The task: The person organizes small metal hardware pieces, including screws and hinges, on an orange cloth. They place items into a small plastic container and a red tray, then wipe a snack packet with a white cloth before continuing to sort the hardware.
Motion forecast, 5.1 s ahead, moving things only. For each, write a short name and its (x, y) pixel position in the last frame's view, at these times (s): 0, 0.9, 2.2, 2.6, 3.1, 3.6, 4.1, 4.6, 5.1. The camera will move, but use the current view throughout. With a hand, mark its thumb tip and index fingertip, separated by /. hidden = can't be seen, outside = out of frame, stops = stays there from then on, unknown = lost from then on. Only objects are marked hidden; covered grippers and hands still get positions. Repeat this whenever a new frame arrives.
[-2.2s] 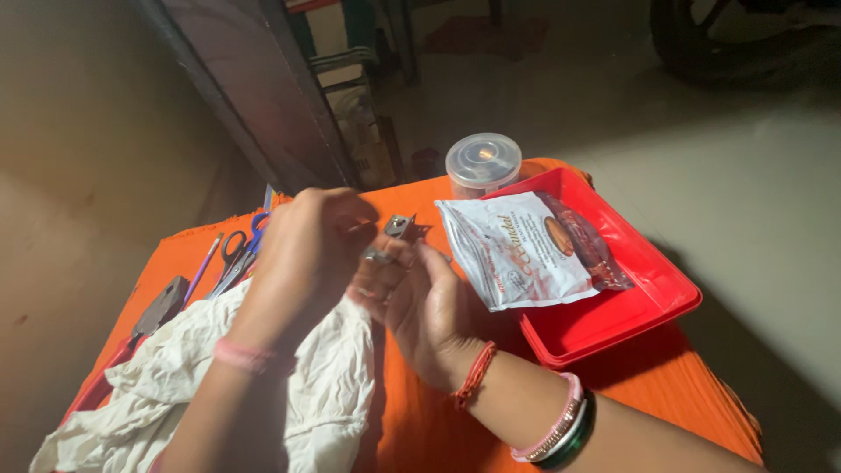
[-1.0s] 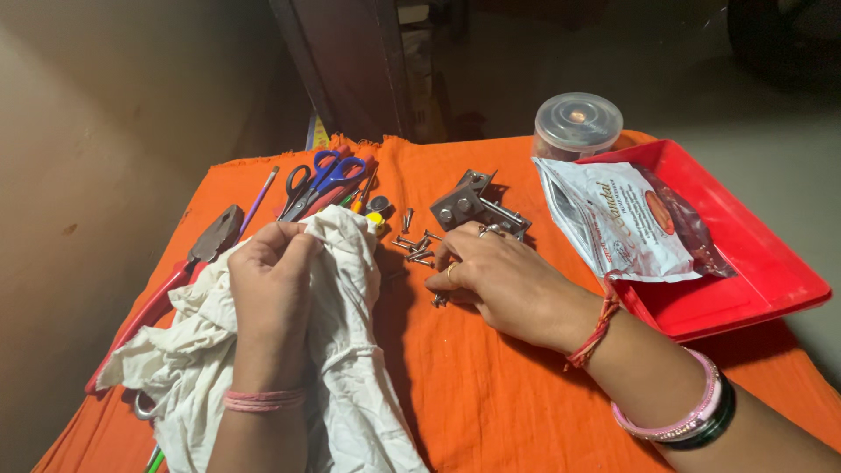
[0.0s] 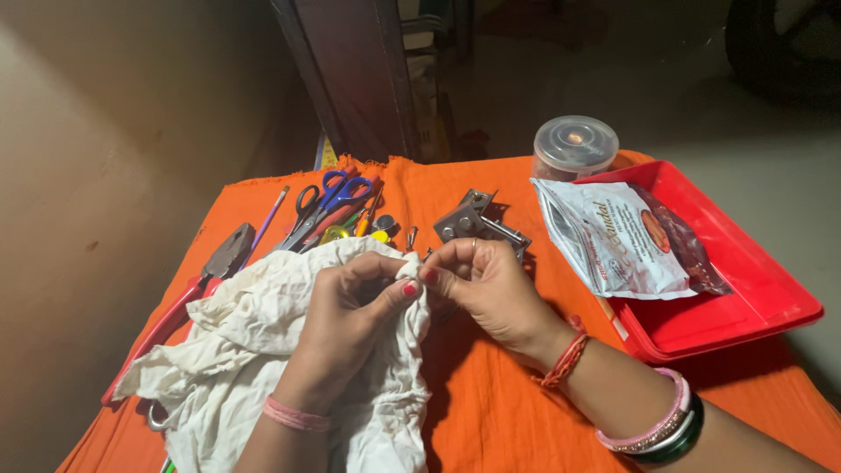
white cloth: (276, 355) (315, 344) (304, 343) (296, 344) (302, 344) (320, 324) (333, 318) (338, 318) (349, 317)
left hand: (416, 288)/(416, 278) (424, 283)/(421, 276) (378, 255)/(380, 263) (387, 258)/(385, 267) (391, 261)/(386, 268) (401, 267)/(401, 266) (426, 291)/(427, 286) (406, 273)/(413, 301) (429, 289)/(425, 298)
right hand: (426, 273)/(422, 276) (441, 271)/(442, 283) (462, 311)/(450, 292) (461, 320)/(466, 314) (460, 325)/(477, 319) (453, 297)/(464, 301) (438, 271)/(434, 307) (428, 291)/(426, 310) (438, 277)/(432, 296)

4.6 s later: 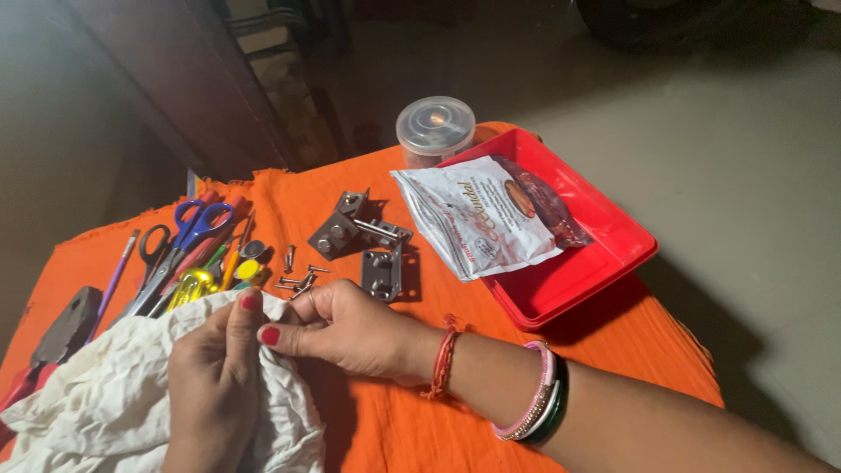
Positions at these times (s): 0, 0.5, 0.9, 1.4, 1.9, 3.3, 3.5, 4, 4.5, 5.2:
white cloth: (151, 394) (161, 391) (134, 401) (141, 404) (112, 425) (122, 410) (125, 410) (125, 418) (111, 439) (100, 430)
small metal screw: hidden hidden hidden hidden (289, 299) (280, 310) (273, 313) (257, 324) (324, 271) hidden
left hand: (252, 307)/(274, 333) (281, 318)/(283, 328) (254, 312)/(266, 322) (318, 353)/(308, 323) (271, 330)/(269, 311) (270, 323)/(255, 309) (247, 305)/(248, 310) (218, 303)/(241, 306) (192, 302)/(205, 330) (250, 347)/(234, 333)
right hand: (277, 323)/(281, 343) (293, 301)/(291, 323) (296, 296)/(303, 319) (349, 256)/(341, 281) (303, 268)/(295, 293) (288, 315)/(282, 322) (271, 328)/(279, 338) (254, 336)/(257, 324) (333, 253)/(324, 283) (319, 270)/(315, 296)

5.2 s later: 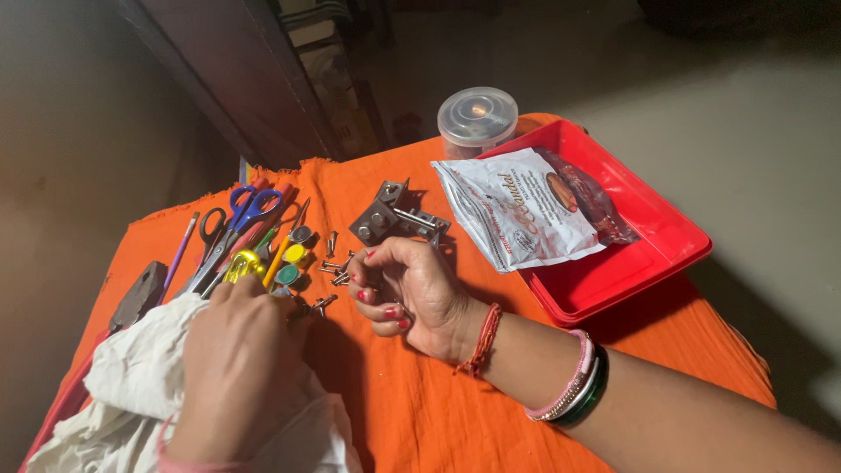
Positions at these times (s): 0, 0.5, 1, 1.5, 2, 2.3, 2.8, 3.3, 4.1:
left hand: (305, 327)/(290, 312) (319, 311)/(299, 311) (323, 280)/(313, 296) (326, 304)/(333, 282) (362, 320)/(358, 288) (326, 287)/(309, 269) (294, 291)/(242, 271) (278, 293)/(267, 299) (318, 272)/(290, 232)
right hand: (373, 257)/(368, 282) (366, 261)/(357, 294) (357, 274)/(361, 303) (361, 253)/(343, 312) (360, 254)/(351, 311) (356, 280)/(343, 292) (348, 264)/(375, 301) (353, 265)/(366, 294) (358, 275)/(304, 292)

